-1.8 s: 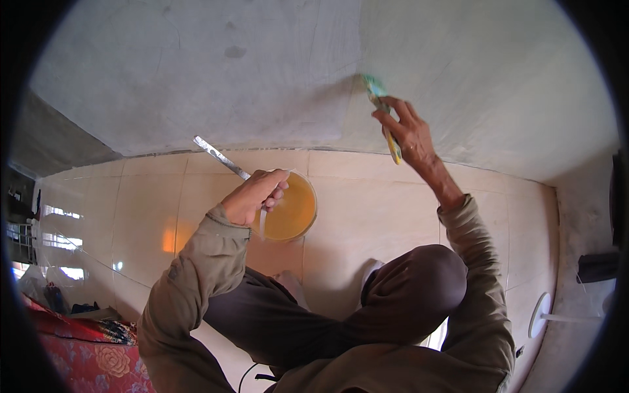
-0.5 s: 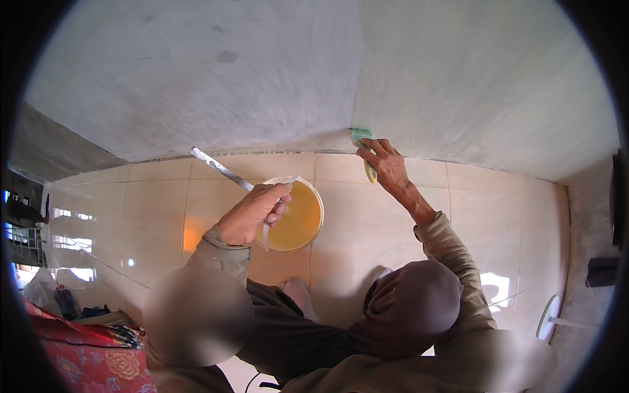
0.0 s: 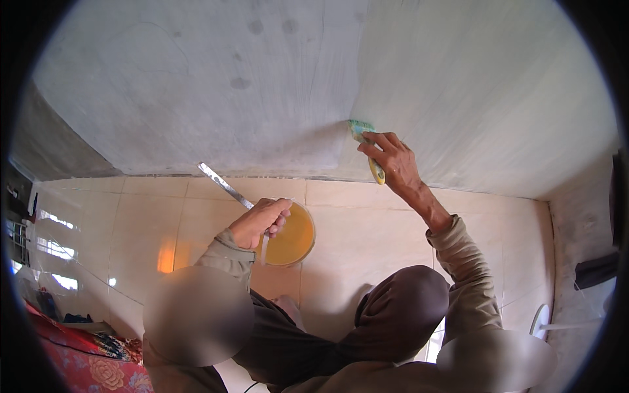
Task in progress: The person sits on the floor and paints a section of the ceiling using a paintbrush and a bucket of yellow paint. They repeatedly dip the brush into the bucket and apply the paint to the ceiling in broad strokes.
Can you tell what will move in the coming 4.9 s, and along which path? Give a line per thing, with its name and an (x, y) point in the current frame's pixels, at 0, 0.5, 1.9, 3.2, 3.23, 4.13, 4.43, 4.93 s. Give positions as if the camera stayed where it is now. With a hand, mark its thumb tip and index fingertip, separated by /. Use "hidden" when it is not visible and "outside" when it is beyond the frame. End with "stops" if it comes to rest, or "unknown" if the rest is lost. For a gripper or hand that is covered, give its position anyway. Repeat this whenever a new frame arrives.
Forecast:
green and yellow paintbrush: (368, 148) (415, 36) (385, 39) outside hidden outside (370, 94) outside
bucket of yellow paint: (284, 234) (286, 237) (283, 242) (280, 243) (280, 244) (276, 244) (276, 242) (271, 245)
flat metal stirring stick: (228, 188) (228, 187) (226, 187) (224, 185) (223, 185) (221, 185) (221, 185) (211, 187)
left hand: (291, 201)/(286, 216) (294, 202)/(289, 213) (288, 205)/(284, 218) (284, 208)/(281, 219) (285, 208)/(282, 220) (281, 208)/(278, 220) (283, 206)/(279, 218) (274, 206)/(269, 219)
right hand: (375, 155)/(366, 147) (422, 44)/(410, 32) (392, 54)/(378, 38) outside unknown

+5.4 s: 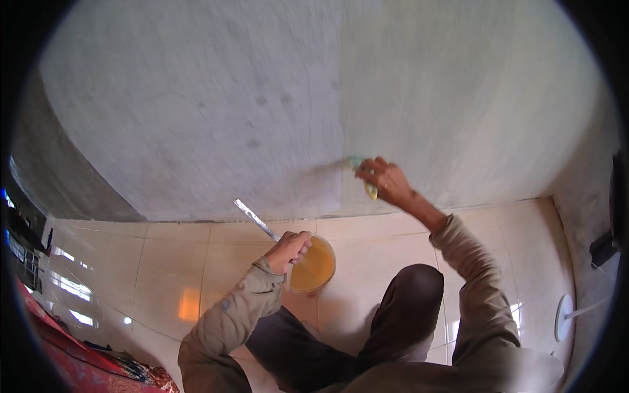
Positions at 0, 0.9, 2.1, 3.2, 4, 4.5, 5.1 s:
green and yellow paintbrush: (364, 175) (361, 229) (374, 233) (315, 267) (347, 247) (399, 171) outside
left hand: (310, 234)/(307, 246) (309, 233)/(306, 246) (303, 224)/(307, 240) (306, 220)/(313, 236) (301, 217)/(314, 238) (306, 218)/(314, 239) (317, 229)/(315, 244)
right hand: (368, 183)/(360, 175) (367, 235)/(358, 230) (375, 232)/(373, 227) (316, 271)/(314, 267) (352, 241)/(346, 240) (411, 170)/(407, 164) outside

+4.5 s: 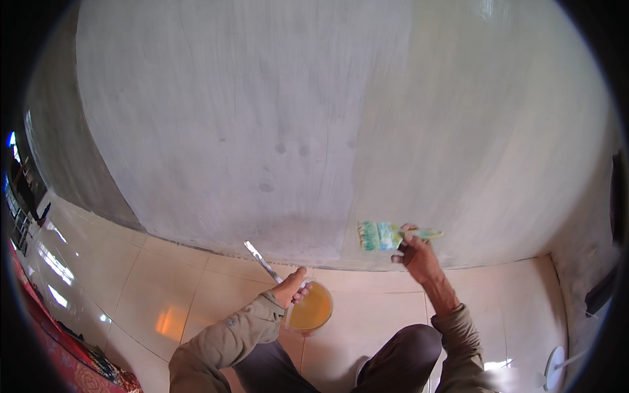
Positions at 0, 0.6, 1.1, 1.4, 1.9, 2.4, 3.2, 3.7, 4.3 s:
green and yellow paintbrush: (397, 236) (419, 69) (415, 13) outside (399, 13) (388, 102) (382, 115) (377, 123) outside
left hand: (304, 266)/(308, 287) (312, 278)/(308, 291) (319, 280)/(317, 292) (319, 279)/(316, 292) (320, 280)/(317, 291) (319, 281)/(316, 293) (315, 280)/(312, 293) (318, 281)/(315, 292) (309, 284)/(313, 300)
right hand: (407, 236)/(405, 229) (410, 72)/(410, 63) (407, 16)/(410, 11) outside (402, 19)/(392, 5) (393, 109)/(382, 95) outside (381, 130)/(373, 119) (407, 6)/outside

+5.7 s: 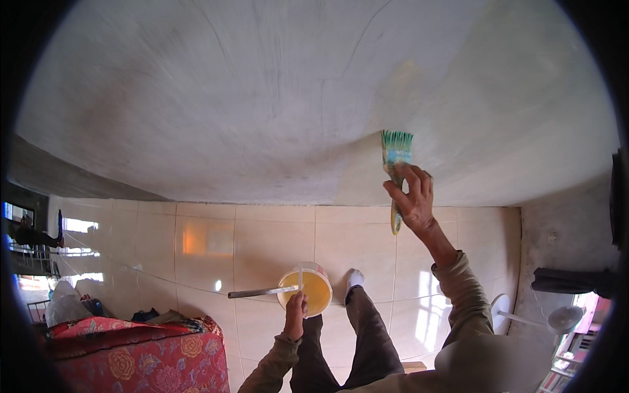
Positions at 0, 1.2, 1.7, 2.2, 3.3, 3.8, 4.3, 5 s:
green and yellow paintbrush: (397, 177) (396, 177) (362, 209) (403, 183) (449, 111) (436, 106) (501, 76) (432, 158)
bucket of yellow paint: (305, 291) (302, 293) (299, 292) (302, 301) (298, 321) stops
flat metal stirring stick: (263, 292) (259, 295) (259, 295) (258, 302) (242, 317) (241, 316) (240, 315) (238, 312)
left hand: (299, 292)/(306, 300) (297, 299)/(304, 306) (295, 299)/(302, 305) (298, 304)/(305, 312) (293, 307)/(300, 319) stops
right hand: (392, 190)/(388, 184) (391, 192)/(387, 187) (362, 219)/(357, 213) (403, 195)/(396, 186) (454, 127)/(438, 108) (434, 135)/(431, 117) (498, 92)/(495, 65) (434, 173)/(429, 164)

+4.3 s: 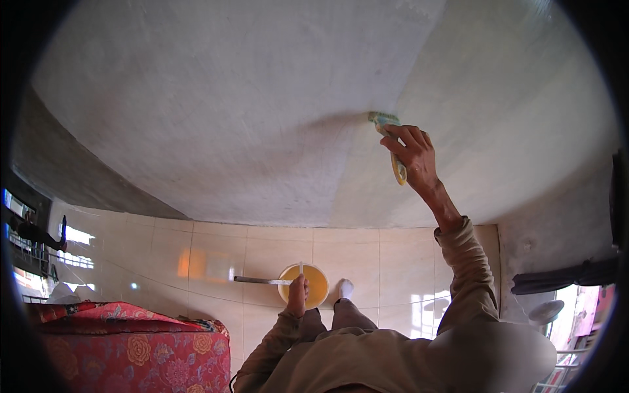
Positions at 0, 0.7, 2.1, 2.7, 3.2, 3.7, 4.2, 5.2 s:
green and yellow paintbrush: (392, 144) (376, 182) (397, 120) (376, 155) (408, 108) (405, 133) (391, 152) (387, 135)
right hand: (393, 151)/(387, 142) (378, 189)/(374, 185) (396, 126)/(389, 115) (380, 162)/(372, 155) (405, 120)/(403, 112) (404, 137)/(401, 132) (391, 165)/(385, 156) (388, 141)/(381, 135)

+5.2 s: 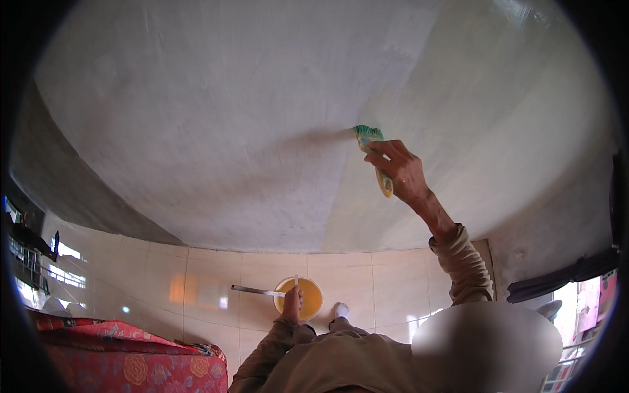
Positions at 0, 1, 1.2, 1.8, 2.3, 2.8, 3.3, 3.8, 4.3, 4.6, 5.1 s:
green and yellow paintbrush: (377, 158) (421, 109) (433, 109) (389, 145) (387, 121) (388, 143) (383, 170) (369, 268) (377, 239) (439, 136) (418, 134)
right hand: (378, 164)/(373, 158) (415, 113)/(415, 103) (427, 109)/(427, 100) (393, 146)/(386, 140) (389, 134)/(383, 124) (392, 148)/(385, 141) (384, 182)/(380, 175) (370, 267)/(368, 263) (382, 242)/(382, 232) (440, 144)/(442, 128) (417, 139)/(421, 126)

